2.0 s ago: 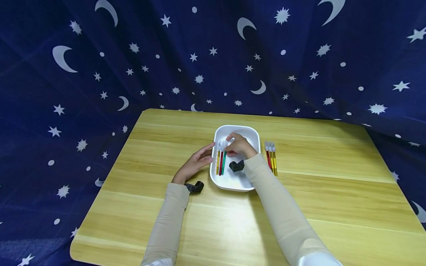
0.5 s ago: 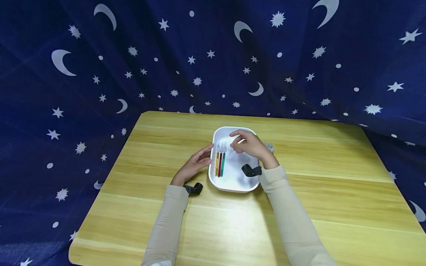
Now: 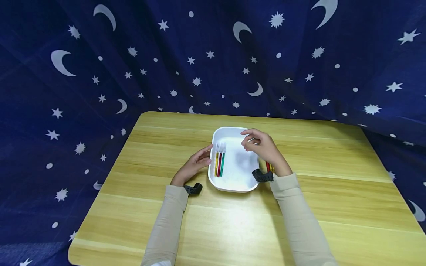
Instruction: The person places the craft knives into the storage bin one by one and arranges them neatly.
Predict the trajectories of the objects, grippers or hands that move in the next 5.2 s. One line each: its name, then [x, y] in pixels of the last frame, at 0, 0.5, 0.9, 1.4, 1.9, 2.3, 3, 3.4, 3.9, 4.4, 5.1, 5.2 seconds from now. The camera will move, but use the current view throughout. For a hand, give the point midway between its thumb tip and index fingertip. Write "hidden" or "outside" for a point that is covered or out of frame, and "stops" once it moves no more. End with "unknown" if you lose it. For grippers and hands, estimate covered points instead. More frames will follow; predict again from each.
right hand: [247, 139] [260, 138] [270, 139] [278, 141] [277, 146] [279, 146] [276, 148] [277, 148] [279, 146] [280, 144] [273, 139] [271, 139]

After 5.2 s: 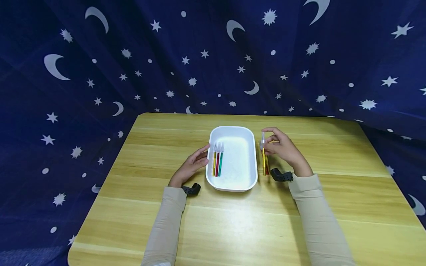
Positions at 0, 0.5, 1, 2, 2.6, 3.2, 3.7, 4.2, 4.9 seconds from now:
gold craft knife with clear cap: [264, 154] [254, 153] [247, 153] [231, 155] [225, 158] stops
right hand: [268, 138] [259, 137] [251, 138] [235, 141] [228, 143] [227, 147] [227, 148] [228, 147] [227, 139]

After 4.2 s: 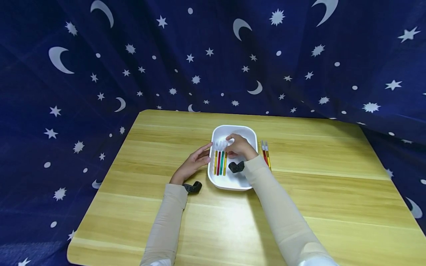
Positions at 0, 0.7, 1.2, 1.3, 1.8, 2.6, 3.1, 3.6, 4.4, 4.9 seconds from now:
right hand: [230, 146] [230, 138] [242, 137] [245, 137] [255, 139] [272, 141] [274, 144] [273, 145] [272, 146] [276, 143]

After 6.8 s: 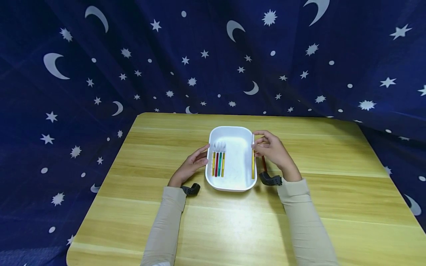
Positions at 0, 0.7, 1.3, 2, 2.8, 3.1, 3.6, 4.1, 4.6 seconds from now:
gold craft knife with clear cap: [253, 156] [240, 154] [233, 153] [228, 155] [227, 158] stops
right hand: [258, 140] [245, 138] [237, 138] [232, 139] [231, 147] [230, 147] [230, 148] [232, 145] [233, 141]

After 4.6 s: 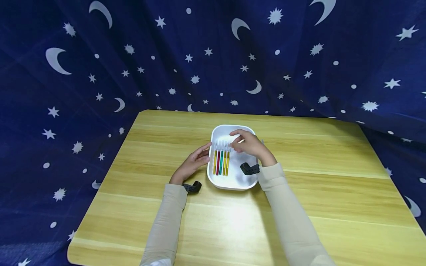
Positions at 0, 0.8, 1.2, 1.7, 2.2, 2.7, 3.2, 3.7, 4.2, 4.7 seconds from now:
right hand: [236, 140] [250, 142] [259, 145] [268, 146] [272, 146] [269, 146] [267, 145] [267, 146] [269, 149] [271, 148]

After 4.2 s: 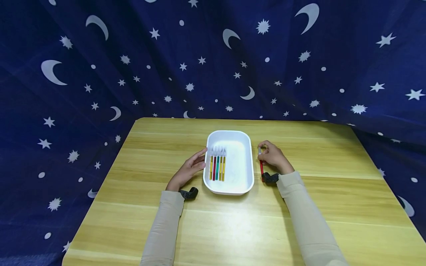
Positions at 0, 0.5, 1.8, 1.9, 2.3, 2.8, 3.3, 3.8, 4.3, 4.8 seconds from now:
red craft knife with clear cap: [262, 165] [261, 165] [254, 165] [252, 165] [244, 162] [234, 161] [230, 161] [227, 162] [226, 164] hidden
right hand: [263, 153] [265, 151] [260, 150] [258, 149] [249, 146] [239, 146] [235, 147] [232, 150] [232, 153] unknown

